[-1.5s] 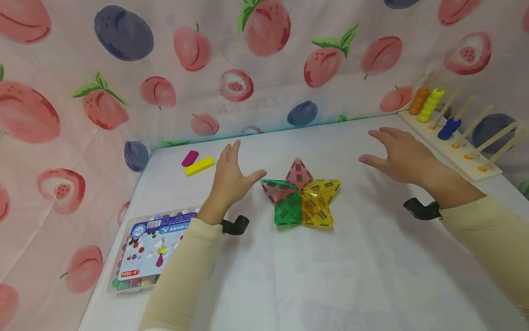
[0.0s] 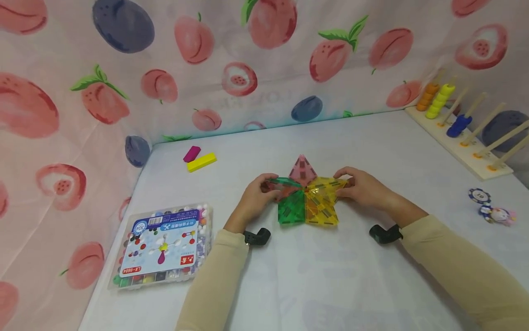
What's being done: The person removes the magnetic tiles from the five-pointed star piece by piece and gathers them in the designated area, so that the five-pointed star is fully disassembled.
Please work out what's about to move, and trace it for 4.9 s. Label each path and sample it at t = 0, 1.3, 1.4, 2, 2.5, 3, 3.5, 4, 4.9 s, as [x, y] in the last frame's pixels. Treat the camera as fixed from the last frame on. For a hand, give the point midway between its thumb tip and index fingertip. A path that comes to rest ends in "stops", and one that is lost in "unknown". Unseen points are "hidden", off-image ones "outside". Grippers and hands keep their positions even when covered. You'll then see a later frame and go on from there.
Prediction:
yellow triangular magnetic tile: [330, 188] [417, 162] stops
yellow triangular magnetic tile: [322, 182] [322, 182] [322, 182] [320, 185] [320, 185] [319, 185] [343, 180] [398, 166] [379, 170]
small pink triangular magnetic tile: hidden hidden hidden hidden hidden hidden [347, 189] [358, 184] [378, 175]
right hand: [335, 185] [421, 149] unknown

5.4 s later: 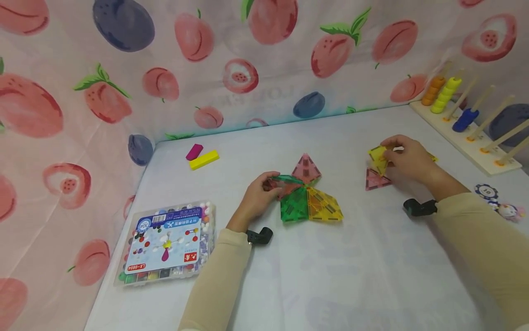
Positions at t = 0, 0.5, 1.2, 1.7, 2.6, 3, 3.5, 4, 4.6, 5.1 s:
yellow triangular magnetic tile: [379, 159] [397, 155] stops
small pink triangular magnetic tile: [376, 180] [376, 180] [349, 185] [337, 186] [332, 187] stops
yellow triangular magnetic tile: [331, 204] [331, 204] [331, 204] [331, 204] [337, 202] [349, 201] [412, 184] [412, 174] [423, 180] [423, 180]
yellow triangular magnetic tile: [320, 211] [320, 211] [320, 211] [320, 211] [320, 211] [320, 211] [320, 211] [320, 211] [332, 209] [331, 216]
left hand: [282, 182] [282, 181] [283, 181] [283, 182] [287, 190] stops
right hand: [384, 148] [400, 140] [353, 182] [345, 188] [336, 194] [354, 198] [415, 181] [400, 177] [339, 210] [338, 219]

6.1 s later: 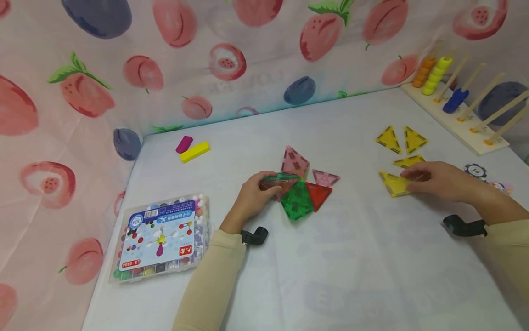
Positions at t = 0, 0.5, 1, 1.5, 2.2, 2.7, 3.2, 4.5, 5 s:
small pink triangular magnetic tile: [324, 178] [324, 178] [324, 178] [324, 178] [324, 178] [324, 178] [324, 178] [318, 151] [314, 147]
yellow triangular magnetic tile: [394, 184] [407, 183] stops
red triangular magnetic tile: [318, 195] [318, 195] [317, 194] [312, 188] [308, 180] [310, 181] [300, 168] [315, 167] [311, 162]
green triangular magnetic tile: [303, 203] [303, 203] [303, 205] [308, 205] [319, 201] [319, 200] [315, 178] [331, 168] [314, 156]
green triangular magnetic tile: [292, 200] [292, 200] [292, 202] [299, 208] [310, 206] [311, 208] [312, 188] [323, 192] [323, 192]
pink triangular magnetic tile: [283, 188] [283, 187] [282, 189] [282, 203] [289, 209] [287, 211] [304, 200] stops
green triangular magnetic tile: [282, 177] [282, 178] [280, 180] [276, 192] [283, 196] [280, 200] [291, 197] stops
orange triangular magnetic tile: hidden hidden hidden hidden [292, 199] [293, 202] [301, 192] stops
pink magnetic tile pyramid: [295, 163] [295, 163] [291, 164] [282, 172] [277, 180] [278, 177] [272, 183] stops
left hand: [280, 180] [280, 181] [278, 183] [277, 197] [282, 205] [276, 172] [274, 184] stops
right hand: [401, 181] [414, 176] [334, 202] [318, 190] [312, 179] [321, 194] [322, 169] [336, 166] [322, 154]

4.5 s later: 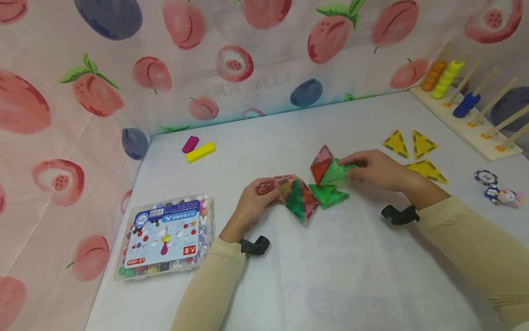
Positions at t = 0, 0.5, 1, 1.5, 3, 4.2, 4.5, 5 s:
small pink triangular magnetic tile: [323, 154] [319, 149] [317, 145] [316, 150] stops
red triangular magnetic tile: [320, 170] [316, 165] [313, 160] [316, 166] stops
green triangular magnetic tile: [336, 171] [319, 159] [326, 162] [333, 169] [361, 143] [358, 135] stops
green triangular magnetic tile: [328, 196] [328, 196] [328, 196] [328, 196] [328, 196] [323, 190] [326, 188] [338, 175]
right hand: [342, 169] [328, 156] [333, 159] [338, 166] [358, 138] [322, 191] [322, 189] [331, 173]

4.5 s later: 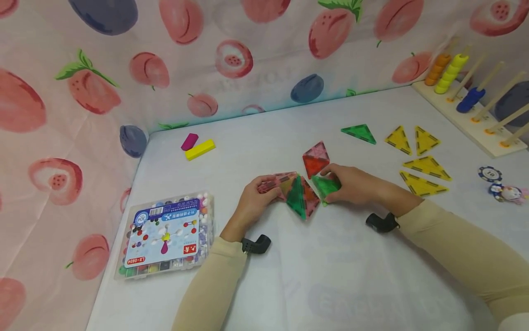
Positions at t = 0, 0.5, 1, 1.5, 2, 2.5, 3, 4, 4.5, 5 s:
green triangular magnetic tile: [327, 186] [339, 173] [357, 163] [357, 156] [363, 159] [359, 149] [365, 152] stops
small lime triangular magnetic tile: [324, 191] [327, 192] [342, 178] [334, 182] stops
pink triangular magnetic tile: [311, 200] [311, 200] [311, 199] [311, 199] [311, 199] [312, 199] [314, 199] [311, 175] [315, 175] [332, 166]
green triangular magnetic tile: [297, 198] [296, 198] [296, 197] [296, 197] [296, 197] [297, 198] [297, 197] [306, 186] [311, 191] [312, 192]
orange triangular magnetic tile: [308, 193] [309, 193] [308, 193] [308, 193] [309, 193] [308, 193] [309, 193] hidden hidden [313, 183]
pink magnetic tile pyramid: [278, 183] [278, 183] [278, 183] [278, 183] [278, 183] [278, 183] [279, 184] [282, 187] [286, 197] [288, 197]
left hand: [280, 183] [280, 184] [280, 183] [280, 183] [280, 183] [280, 183] [280, 184] [285, 188] [283, 189] [288, 196]
right hand: [323, 187] [332, 171] [349, 163] [345, 152] [360, 151] [354, 153] [312, 201] [318, 174] [318, 175] [336, 169]

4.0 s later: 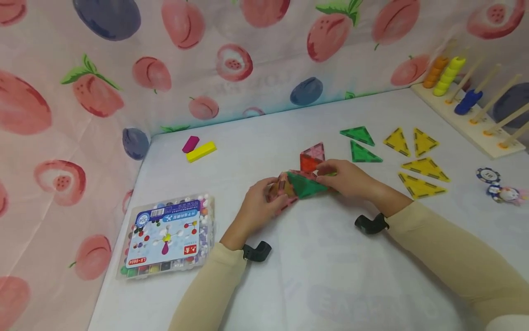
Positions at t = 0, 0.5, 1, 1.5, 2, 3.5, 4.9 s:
small lime triangular magnetic tile: [330, 182] [330, 182] [330, 182] [330, 182] [333, 182] [346, 176] [347, 181]
pink triangular magnetic tile: [309, 177] [314, 176] [330, 167] [373, 173] stops
green triangular magnetic tile: [304, 187] [309, 191] [309, 192] [310, 192] [311, 192] [327, 203] [386, 212]
orange triangular magnetic tile: hidden hidden [312, 185] [313, 185] [314, 185] [323, 198] [324, 201]
pink magnetic tile pyramid: [281, 188] [285, 198] [287, 198] [289, 198] [289, 197] hidden [289, 199]
right hand: [317, 175] [317, 176] [334, 170] [377, 171] [339, 187] [334, 196] [353, 199]

